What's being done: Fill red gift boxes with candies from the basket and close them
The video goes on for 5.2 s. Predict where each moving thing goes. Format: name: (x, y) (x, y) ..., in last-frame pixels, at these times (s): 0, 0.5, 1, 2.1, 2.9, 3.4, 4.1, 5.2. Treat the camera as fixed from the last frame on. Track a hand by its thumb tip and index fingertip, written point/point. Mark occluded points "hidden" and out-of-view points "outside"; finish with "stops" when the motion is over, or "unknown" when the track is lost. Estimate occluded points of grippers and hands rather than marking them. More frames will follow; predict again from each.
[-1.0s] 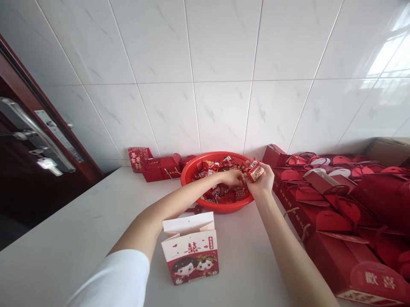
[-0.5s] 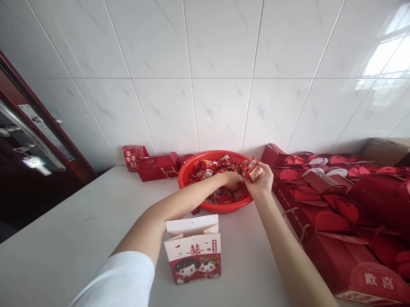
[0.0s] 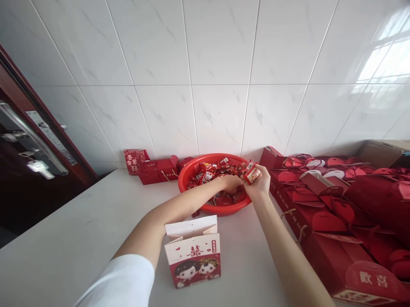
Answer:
cartoon couple gift box: (193, 254) (193, 254) (193, 254) (193, 254) (193, 254) (193, 254) (194, 249) (208, 234)
handful of wrapped candies: (250, 173) (250, 172) (234, 176) (236, 179) (237, 179) (241, 176) (239, 179) (224, 191)
left hand: (233, 191)/(238, 192) (230, 179)/(239, 176) (225, 179)/(227, 164) (223, 177)/(223, 165) (221, 171)/(221, 166) (209, 184)/(212, 177) (187, 223)/(200, 223) (208, 225)/(214, 204)
right hand: (254, 165)/(252, 164) (253, 165)/(251, 164) (235, 167)/(232, 164) (233, 170)/(230, 167) (233, 170)/(230, 167) (236, 167)/(232, 164) (236, 171)/(230, 166) (221, 198)/(209, 193)

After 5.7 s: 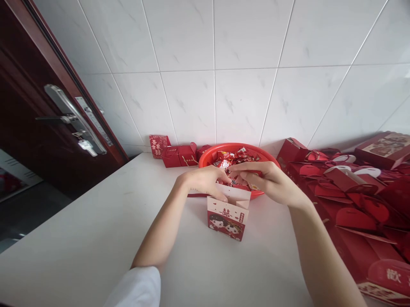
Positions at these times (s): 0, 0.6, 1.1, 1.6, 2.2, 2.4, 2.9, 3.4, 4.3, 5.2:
cartoon couple gift box: (227, 215) (229, 213) (228, 215) (228, 215) (229, 208) (228, 193) (240, 185) (242, 188) (247, 183) (280, 173)
handful of wrapped candies: (242, 180) (241, 178) (234, 195) hidden hidden hidden hidden hidden hidden hidden
left hand: (225, 204)/(232, 187) (224, 197)/(230, 191) (222, 204)/(227, 190) (220, 203)/(232, 189) (220, 184)/(235, 181) (225, 165)/(232, 153) (232, 162)/(232, 144) (234, 163)/(235, 155) (238, 157)/(233, 151) (257, 170)/(260, 180)
right hand: (242, 174)/(228, 173) (233, 169)/(225, 163) (228, 181)/(218, 178) (230, 181)/(220, 180) (239, 190)/(234, 168) (244, 181)/(237, 157) (255, 161)/(246, 159) (258, 159)/(249, 162) (267, 152)/(264, 164) (306, 139)/(304, 155)

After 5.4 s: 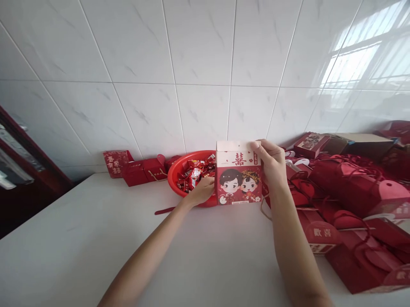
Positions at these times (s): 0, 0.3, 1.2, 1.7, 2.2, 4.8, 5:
cartoon couple gift box: (239, 173) (234, 164) (386, 110) (362, 133) (342, 153) stops
red floral gift box: (117, 163) (117, 163) (117, 163) (117, 163) (117, 163) (136, 182) (196, 219)
right hand: (253, 142)/(255, 154) (254, 140)/(253, 151) outside unknown

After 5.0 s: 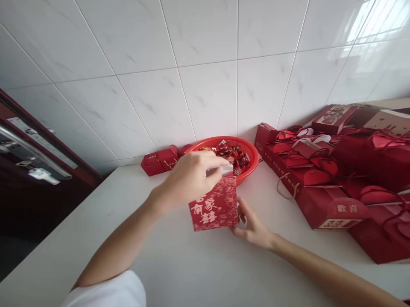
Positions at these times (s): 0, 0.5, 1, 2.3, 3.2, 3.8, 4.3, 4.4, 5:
red floral gift box: (214, 200) (228, 211) (235, 219) (223, 206) stops
handful of wrapped candies: hidden hidden hidden (228, 157) (240, 143) stops
left hand: (225, 168)/(230, 171) (241, 206)/(245, 200) (245, 207)/(251, 205) (217, 166)/(220, 162) (225, 182)/(223, 176) (221, 160)/(223, 157) unknown
right hand: (231, 226)/(227, 198) (236, 220)/(232, 205) (237, 225)/(233, 205) (232, 154)/(230, 154) (235, 145)/(237, 145) (238, 144)/(241, 144) stops

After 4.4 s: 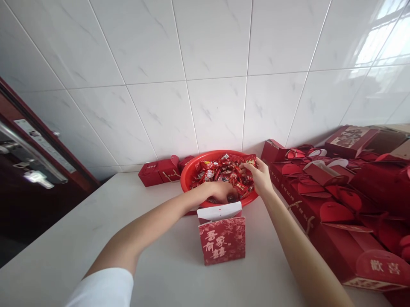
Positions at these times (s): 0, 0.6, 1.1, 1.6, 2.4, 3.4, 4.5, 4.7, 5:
red floral gift box: (222, 236) (222, 236) (222, 236) (222, 236) (222, 236) (222, 236) (223, 232) (232, 231) (239, 236)
handful of wrapped candies: (248, 162) (248, 163) (248, 163) (248, 164) (246, 163) (244, 167) (245, 182) (246, 183) (248, 195)
left hand: (226, 205)/(234, 207) (229, 179)/(232, 171) (222, 204)/(230, 209) (220, 206)/(226, 211) (231, 167)/(233, 161) (229, 165)/(238, 162) (224, 203)/(224, 209) (230, 206)/(230, 201) (238, 235)/(240, 203)
right hand: (243, 164)/(245, 163) (244, 163)/(246, 163) (244, 163)/(246, 163) (243, 163)/(245, 162) (244, 162)/(244, 163) (238, 164)/(240, 162) (238, 194)/(230, 178) (241, 194)/(232, 180) (248, 203)/(234, 190)

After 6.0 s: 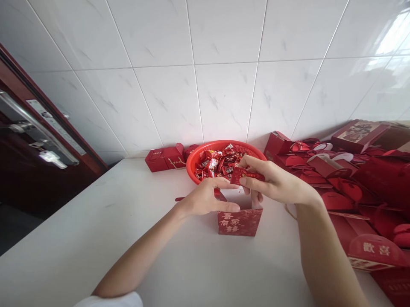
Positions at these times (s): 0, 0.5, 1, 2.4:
red floral gift box: (239, 217) (239, 217) (237, 210) (231, 191)
left hand: (241, 210)/(242, 192) (241, 211)/(243, 191) (230, 192)/(240, 185) (221, 172)/(218, 167)
right hand: (240, 182)/(235, 180) (239, 191)/(232, 193) (250, 166)/(246, 164) (238, 162)/(233, 159)

